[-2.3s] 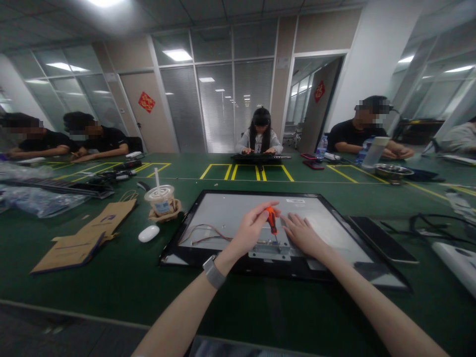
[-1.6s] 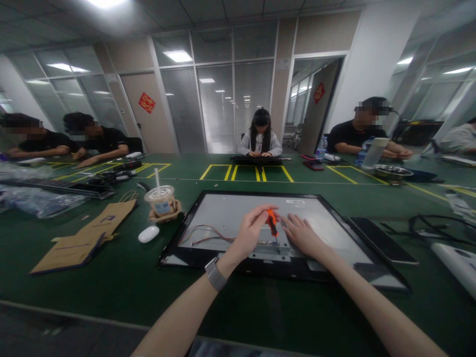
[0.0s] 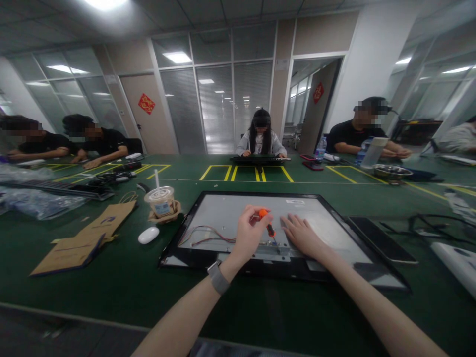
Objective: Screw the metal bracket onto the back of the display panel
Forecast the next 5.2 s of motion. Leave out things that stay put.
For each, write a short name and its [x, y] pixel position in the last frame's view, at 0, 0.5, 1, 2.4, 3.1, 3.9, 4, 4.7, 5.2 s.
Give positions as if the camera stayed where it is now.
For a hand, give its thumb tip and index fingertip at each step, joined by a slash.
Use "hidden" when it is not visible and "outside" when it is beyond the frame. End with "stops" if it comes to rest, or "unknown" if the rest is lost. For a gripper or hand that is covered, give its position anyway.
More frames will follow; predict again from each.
orange-handled screwdriver: [270, 229] [269, 229] [270, 229] [270, 227] [281, 243] hidden hidden [267, 228] [273, 230]
left hand: [271, 215]/[270, 213] [265, 209]/[268, 211] [269, 211]/[270, 210] [261, 211]/[269, 205] [276, 242]/[289, 229] [292, 250]/[291, 228] [289, 245]/[290, 225] [269, 215]/[268, 211] [284, 242]/[291, 231]

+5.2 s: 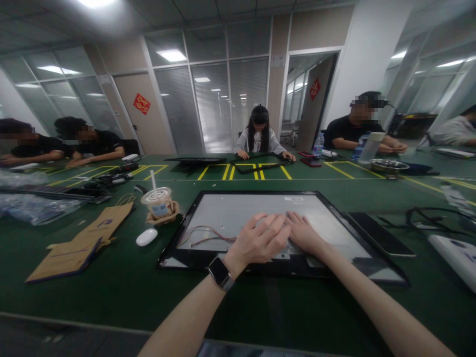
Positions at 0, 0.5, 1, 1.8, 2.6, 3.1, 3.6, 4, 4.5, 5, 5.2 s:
left hand: [283, 240]/[290, 229] [287, 242]/[294, 228] [280, 228]/[284, 220] [276, 216]/[289, 212] [278, 227]/[279, 216] [269, 220]/[272, 210] [271, 223]/[278, 212] [278, 226]/[276, 217] [272, 222]/[277, 214] [268, 218]/[272, 210] [268, 218]/[274, 210]

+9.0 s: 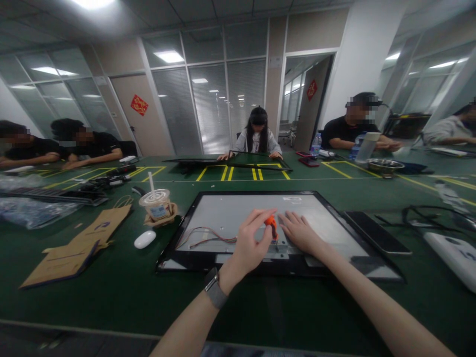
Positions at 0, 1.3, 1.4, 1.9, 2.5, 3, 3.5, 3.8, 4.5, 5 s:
left hand: [268, 225]/[279, 211] [264, 216]/[271, 208] [265, 216]/[270, 209] [268, 219]/[274, 213] [267, 218]/[275, 217] [270, 220]/[275, 217] [270, 220]/[274, 220] [262, 216]/[273, 212] [263, 217]/[274, 210] [264, 219]/[274, 209]

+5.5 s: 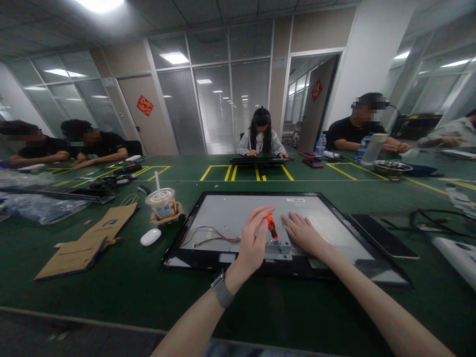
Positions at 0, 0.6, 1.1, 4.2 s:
orange-handled screwdriver: [273, 230] [274, 229] [277, 232] [273, 217]
left hand: [265, 219]/[275, 210] [269, 219]/[274, 208] [277, 225]/[281, 216] [282, 205]/[279, 218]

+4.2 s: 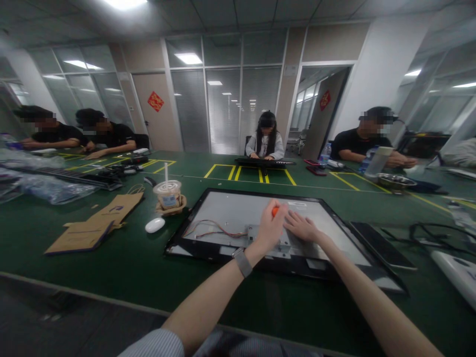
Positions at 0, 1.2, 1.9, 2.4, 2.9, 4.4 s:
orange-handled screwdriver: [275, 214] [271, 220] [276, 223] [278, 222] [275, 221] [283, 226]
left hand: [285, 204]/[282, 216] [279, 207]/[275, 217] [274, 209]/[283, 211] [272, 207]/[278, 210] [279, 210]/[284, 213] [283, 209]/[289, 209]
right hand: [285, 225]/[282, 219] [285, 210]/[288, 205] stops

